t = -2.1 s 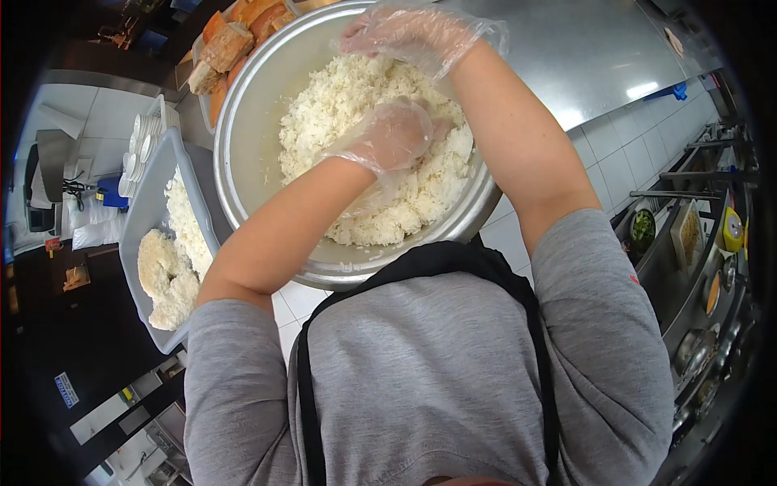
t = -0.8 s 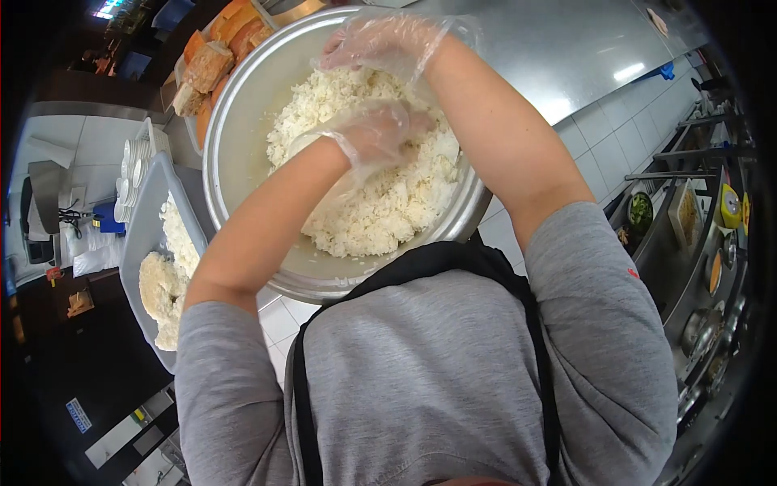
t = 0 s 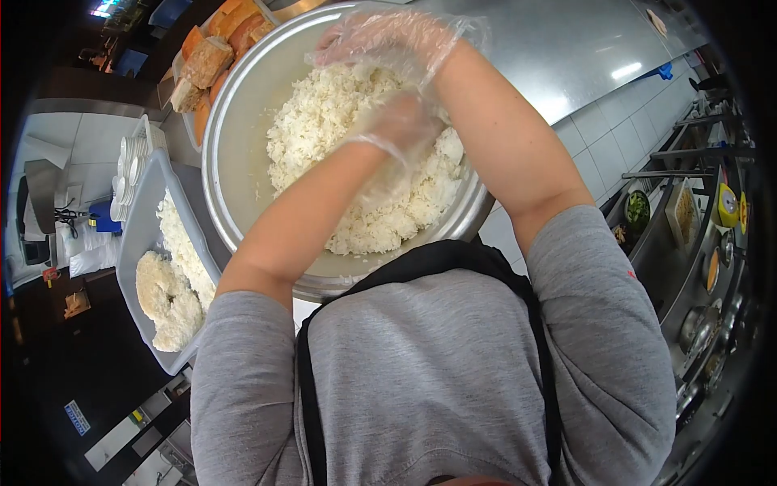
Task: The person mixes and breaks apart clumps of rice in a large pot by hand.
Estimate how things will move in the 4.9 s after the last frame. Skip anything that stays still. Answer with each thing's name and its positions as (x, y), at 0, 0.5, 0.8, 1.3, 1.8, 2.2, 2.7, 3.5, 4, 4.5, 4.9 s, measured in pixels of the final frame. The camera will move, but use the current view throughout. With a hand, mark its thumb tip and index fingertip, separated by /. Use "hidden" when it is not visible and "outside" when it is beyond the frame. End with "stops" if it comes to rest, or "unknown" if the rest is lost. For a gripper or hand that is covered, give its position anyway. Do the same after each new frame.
left hand: (417, 137)/(429, 115) (427, 176)/(447, 125) (431, 171)/(447, 138) (434, 157)/(436, 111) (441, 157)/(444, 125) (437, 124)/(427, 107) (347, 106)/(340, 77) (404, 201)/(448, 192) (424, 156)/(411, 112) (418, 105)/(415, 85) (356, 238)/(404, 204)
right hand: (317, 68)/(321, 61) (313, 62)/(319, 58) (308, 77)/(315, 59) (318, 50)/(318, 60) (318, 76)/(320, 60) (328, 70)/(332, 56) (333, 74)/(334, 60) (326, 66)/(333, 60) (329, 70)/(333, 59) (322, 60)/(323, 61) (326, 69)/(329, 55)

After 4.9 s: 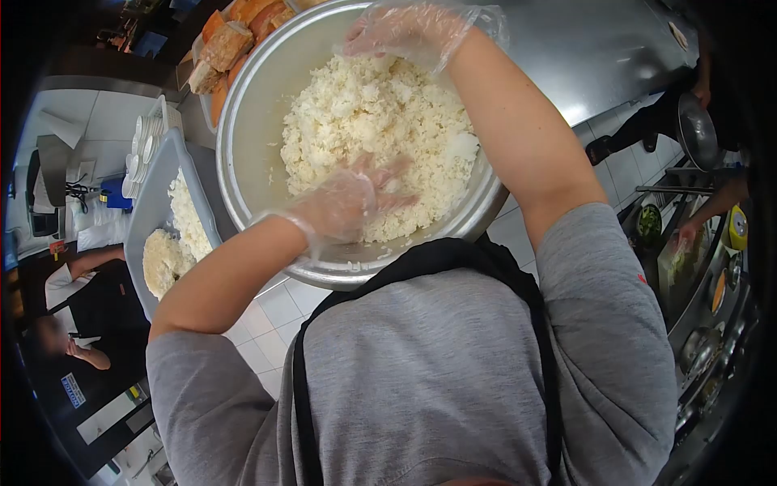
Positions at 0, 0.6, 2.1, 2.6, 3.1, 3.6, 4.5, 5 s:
left hand: (365, 227)/(415, 196) (413, 162)/(417, 125) (435, 187)/(457, 170) (430, 166)/(452, 141) (440, 193)/(449, 179) (423, 179)/(439, 149) (433, 169)/(445, 130) (421, 166)/(449, 137)
right hand: (346, 58)/(349, 44) (354, 59)/(356, 44) (354, 63)/(356, 46) (354, 56)/(354, 61) (337, 47)/(335, 55) (357, 69)/(356, 59) (345, 67)/(340, 62) (360, 62)/(364, 49)

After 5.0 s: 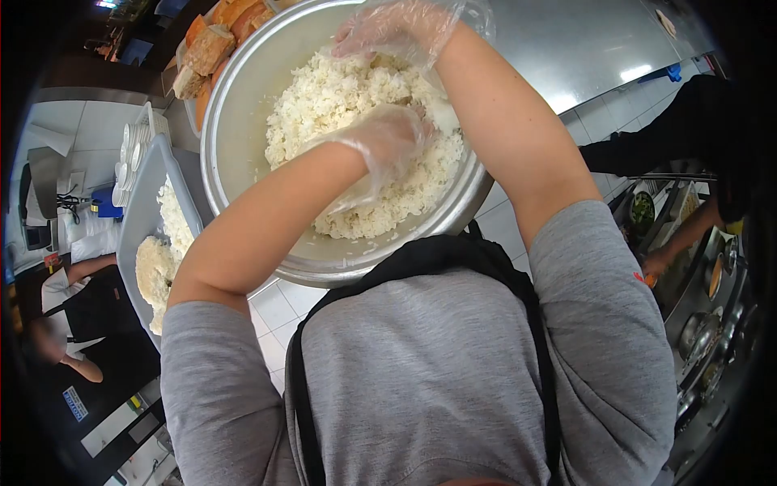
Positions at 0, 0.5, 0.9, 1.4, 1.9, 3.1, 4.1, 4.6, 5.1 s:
left hand: (404, 160)/(431, 130) (426, 134)/(417, 127) (423, 167)/(442, 133) (431, 146)/(436, 131) (431, 150)/(440, 126) (419, 97)/(411, 74) (315, 92)/(295, 65) (310, 88)/(293, 63) (322, 94)/(312, 66)
right hand: (339, 59)/(344, 47) (342, 58)/(348, 48) (334, 55)/(339, 46) (327, 60)/(337, 49) (332, 55)/(339, 44) (311, 32)/(321, 27) (415, 77)/(407, 71) (417, 125)/(405, 119) (446, 145)/(431, 130)

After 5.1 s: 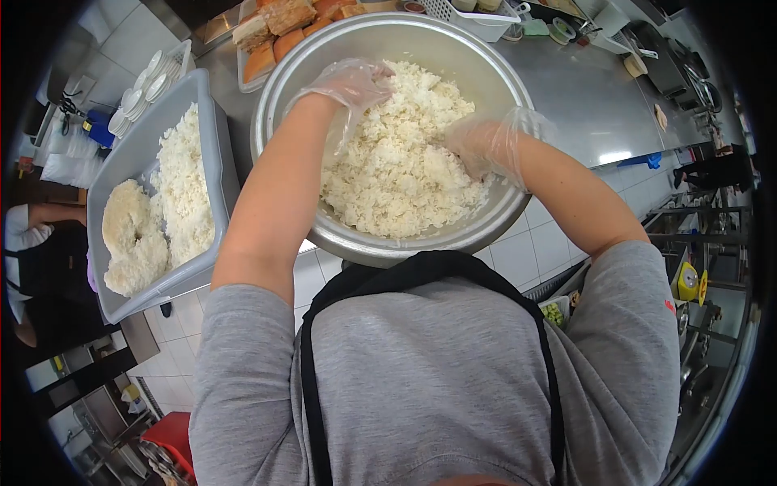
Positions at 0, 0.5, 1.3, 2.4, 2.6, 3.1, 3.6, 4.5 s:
left hand: (393, 96)/(387, 70) (391, 95)/(373, 67) (398, 115)/(385, 79) (384, 68)/(374, 43) (381, 75)/(373, 54) (394, 91)/(373, 81) (387, 91)/(391, 88) (383, 104)/(382, 72)
right hand: (479, 174)/(467, 160) (411, 52)/(406, 51) (449, 33)/(424, 20) (420, 75)/(415, 73) (426, 60)/(414, 61) (396, 108)/(401, 82) (396, 90)/(386, 54) (412, 72)/(413, 58)

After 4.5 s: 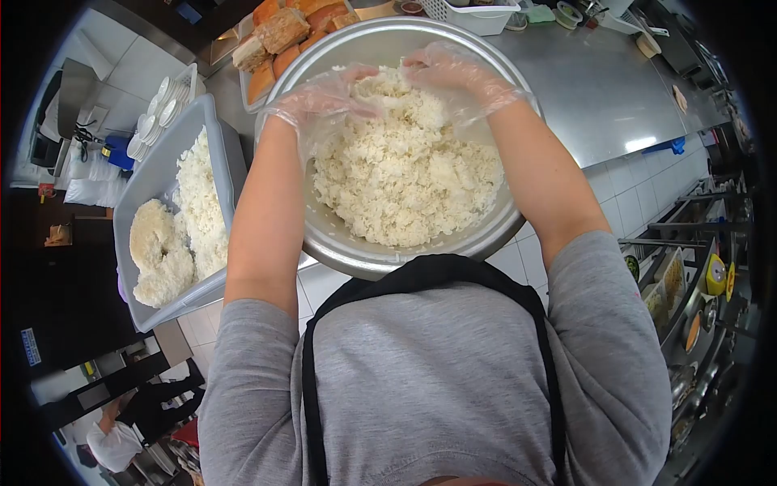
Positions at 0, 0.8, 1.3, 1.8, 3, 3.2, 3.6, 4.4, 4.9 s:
left hand: (380, 115)/(378, 81) (384, 124)/(364, 126) (378, 193)/(400, 146) (364, 132)/(361, 83) (351, 188)/(342, 153) (339, 206)/(336, 183) (375, 180)/(362, 161) (431, 182)/(412, 159) (435, 200)/(401, 166)
right hand: (408, 78)/(409, 63) (386, 127)/(397, 110) (439, 158)/(409, 136) (402, 94)/(392, 67) (420, 96)/(430, 88) (425, 101)/(432, 94) (427, 175)/(434, 157) (415, 85)/(415, 84) (421, 102)/(419, 101)

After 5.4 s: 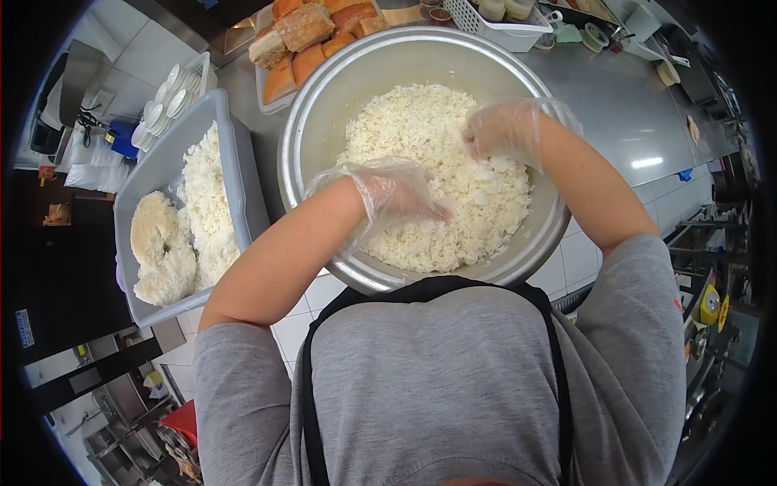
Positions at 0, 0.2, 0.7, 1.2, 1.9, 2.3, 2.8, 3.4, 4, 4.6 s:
left hand: (451, 224)/(425, 183) (454, 220)/(431, 181) (464, 128)/(482, 111) (481, 124)/(482, 113) (412, 129)/(408, 113) (405, 122)/(403, 114) (406, 120)/(404, 115) (407, 117)/(404, 114) (407, 109)/(402, 95) (403, 108)/(399, 96)
right hand: (479, 155)/(478, 152) (498, 179)/(496, 175) (513, 128)/(509, 123) (504, 124)/(501, 117) (467, 132)/(475, 110) (475, 119)/(472, 103) (462, 119)/(469, 107) (454, 114)/(465, 102) (444, 110)/(438, 91) (444, 109)/(431, 92)

